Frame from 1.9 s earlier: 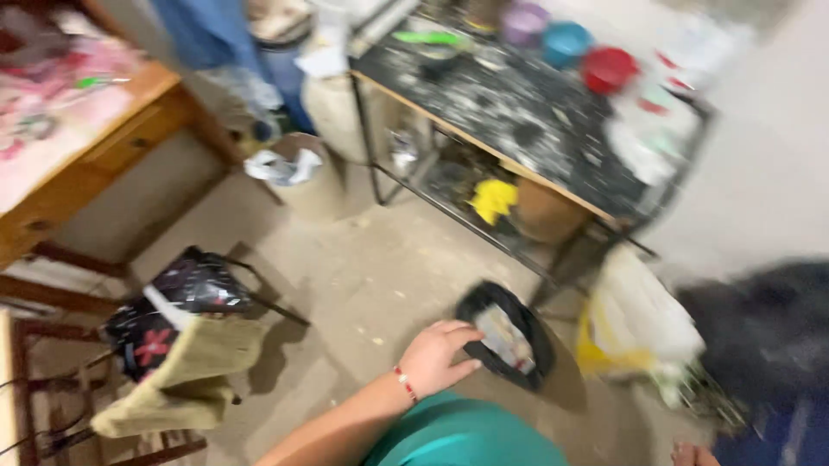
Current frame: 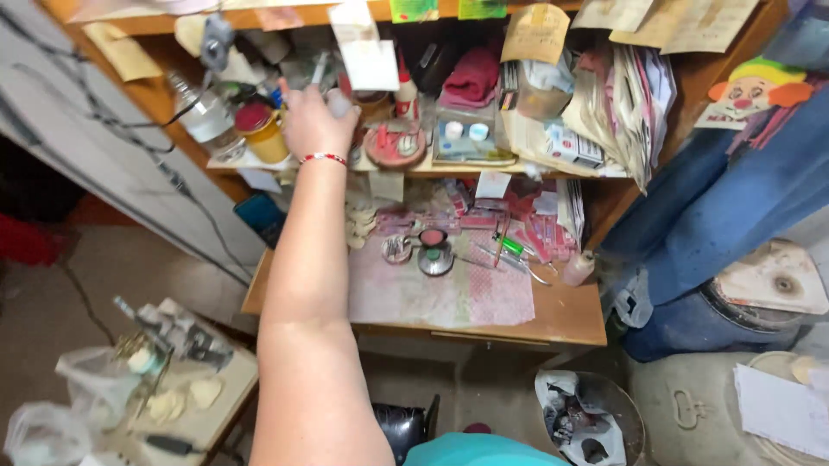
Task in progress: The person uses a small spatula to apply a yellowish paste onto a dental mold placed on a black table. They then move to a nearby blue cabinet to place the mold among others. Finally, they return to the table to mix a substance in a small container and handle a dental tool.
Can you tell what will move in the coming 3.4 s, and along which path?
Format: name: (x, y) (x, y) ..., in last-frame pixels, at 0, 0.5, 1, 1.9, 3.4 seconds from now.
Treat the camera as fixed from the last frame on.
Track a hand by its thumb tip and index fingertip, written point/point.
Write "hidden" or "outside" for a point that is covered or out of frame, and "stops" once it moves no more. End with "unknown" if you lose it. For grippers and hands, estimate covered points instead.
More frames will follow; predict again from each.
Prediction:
small translucent bottle: (338, 104) (322, 116) (442, 245) outside outside
left hand: (351, 110)/(325, 103) (341, 125)/(315, 117) unknown

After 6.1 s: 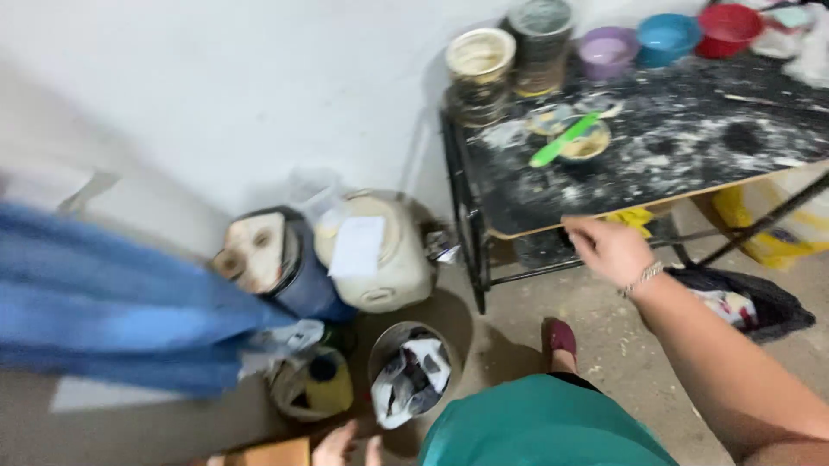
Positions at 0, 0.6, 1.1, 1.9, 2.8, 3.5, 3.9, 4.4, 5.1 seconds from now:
green spatula: (565, 138) (552, 151) (617, 116) (552, 117) (593, 120) (587, 104) (575, 115) (579, 111) (585, 98)
gray rubber mixing bowl: (583, 140) (583, 140) (575, 144) (560, 153) (583, 109) (579, 113) (580, 103) stops
left hand: (396, 426)/(376, 407) (594, 240)/(587, 228) (550, 148)/(540, 150) (541, 114)/(553, 125) (575, 96)/(574, 73) (562, 91)/(572, 79) (564, 86)/(570, 72) stops
right hand: (574, 236)/(563, 221) (574, 138)/(569, 132) (620, 127)/(609, 137) (579, 108)/(566, 101) (643, 127)/(626, 112) (622, 124)/(605, 105) (614, 133)/(598, 115) (620, 128)/(601, 115) (616, 125)/(601, 112)

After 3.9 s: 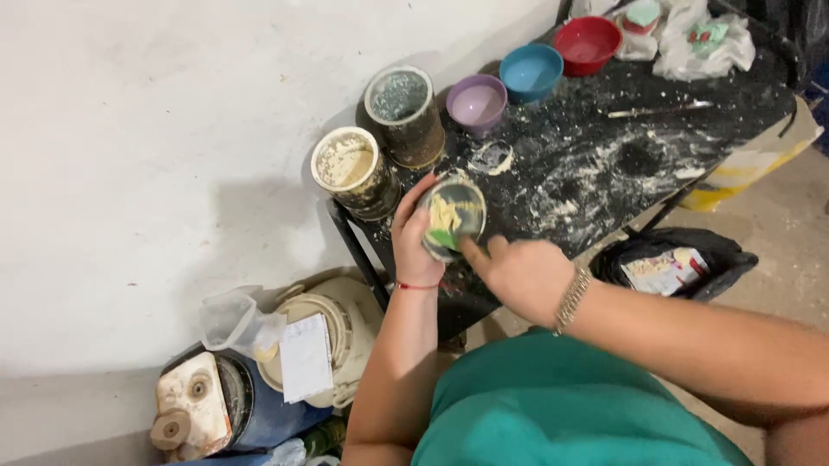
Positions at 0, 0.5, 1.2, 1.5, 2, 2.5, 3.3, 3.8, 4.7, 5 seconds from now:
green spatula: (451, 241) (454, 236) (454, 227) (450, 241) (461, 237) (484, 214) (462, 227) (469, 214) (459, 264) (455, 258)
gray rubber mixing bowl: (453, 217) (454, 222) (455, 216) (451, 216) (453, 222) (455, 229) (444, 230) (436, 239) (366, 302) (380, 299)
left hand: (428, 211)/(432, 181) (431, 213)/(431, 186) (425, 212)/(433, 182) (429, 215)/(430, 185) (439, 216)/(436, 184) (446, 221)/(438, 191) (401, 215)/(423, 203) (444, 235)/(425, 209) (333, 315)/(339, 297) (365, 322)/(352, 292)
right hand: (497, 256)/(474, 236) (502, 249)/(478, 235) (494, 253)/(475, 238) (496, 254)/(476, 241) (503, 241)/(485, 228) (513, 223)/(507, 211) (506, 231)/(474, 220) (494, 223)/(480, 206) (485, 261)/(476, 254) (486, 258)/(476, 251)

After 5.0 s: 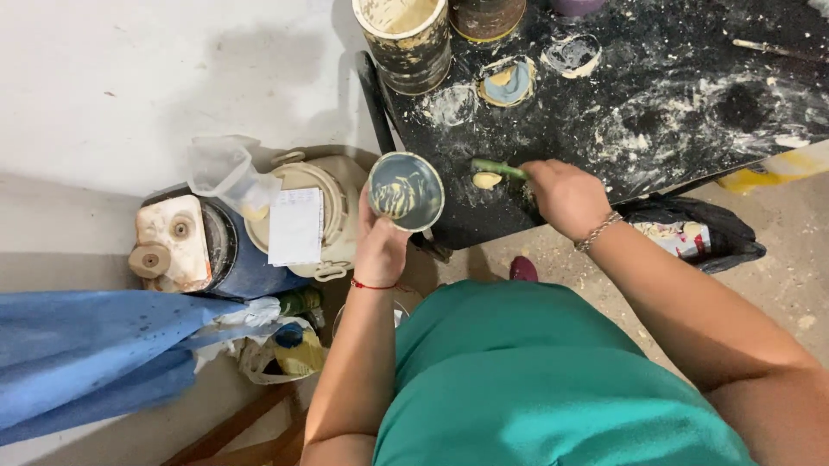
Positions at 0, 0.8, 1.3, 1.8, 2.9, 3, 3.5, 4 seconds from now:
green spatula: (503, 170) (460, 212) (460, 187) (470, 178) (486, 150) (483, 155) (494, 151) (470, 176)
gray rubber mixing bowl: (405, 192) (462, 185) (479, 159) (483, 152) (475, 144) (470, 144) (458, 153) (387, 155)
left hand: (386, 212)/(375, 175) (445, 164)/(451, 134) (459, 134)/(471, 111) (471, 134)/(472, 103) (442, 113)/(468, 103) (433, 115)/(461, 106) (466, 152)/(449, 111) (344, 155)/(352, 133)
right hand: (533, 180)/(524, 168) (522, 236)/(498, 205) (521, 219)/(504, 194) (537, 209)/(515, 181) (547, 176)/(524, 151) (549, 174)/(521, 152) (528, 180)/(525, 157) (500, 211)/(485, 193)

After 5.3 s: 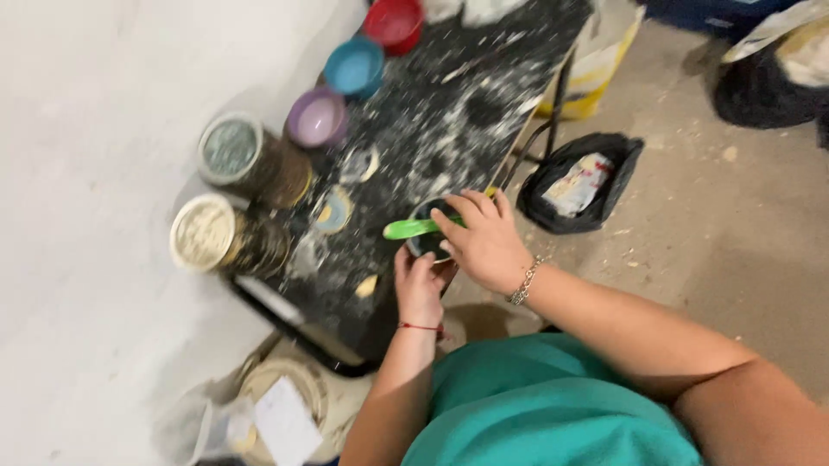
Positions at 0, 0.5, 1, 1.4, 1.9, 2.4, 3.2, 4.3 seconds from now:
green spatula: (421, 227) (423, 142) stops
gray rubber mixing bowl: (434, 230) (430, 145) stops
metal dental articulator: hidden hidden outside outside outside outside outside (422, 286)
left hand: (434, 243)/(415, 231) (426, 203)/(432, 179) (623, 121)/(614, 113) outside unknown
right hand: (447, 239)/(435, 212) (774, 227)/(768, 224) outside outside outside outside outside (428, 285)/(404, 274)

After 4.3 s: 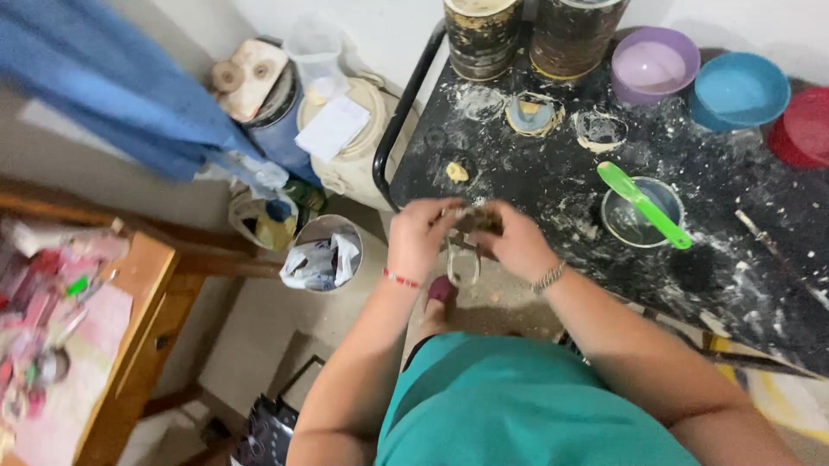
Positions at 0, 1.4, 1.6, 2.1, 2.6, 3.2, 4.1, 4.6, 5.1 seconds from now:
metal dental articulator: (466, 236) (471, 148) stops
mint-green dental mold with red wax: outside outside outside outside outside (796, 232) (416, 255) (454, 167) (456, 169)
left hand: (454, 214)/(460, 203) (471, 137)/(476, 116) (449, 151)/(450, 112) (535, 271)/(533, 237) (556, 296)/(553, 266) (671, 274)/(699, 210) (406, 273)/(412, 231) (442, 175)/(448, 152) (442, 178)/(449, 159)
right hand: (469, 242)/(478, 215) (489, 150)/(503, 136) (545, 151)/(565, 104) outside outside (776, 259)/(802, 198) (425, 275)/(435, 237) (466, 187)/(465, 158) (471, 190)/(467, 165)

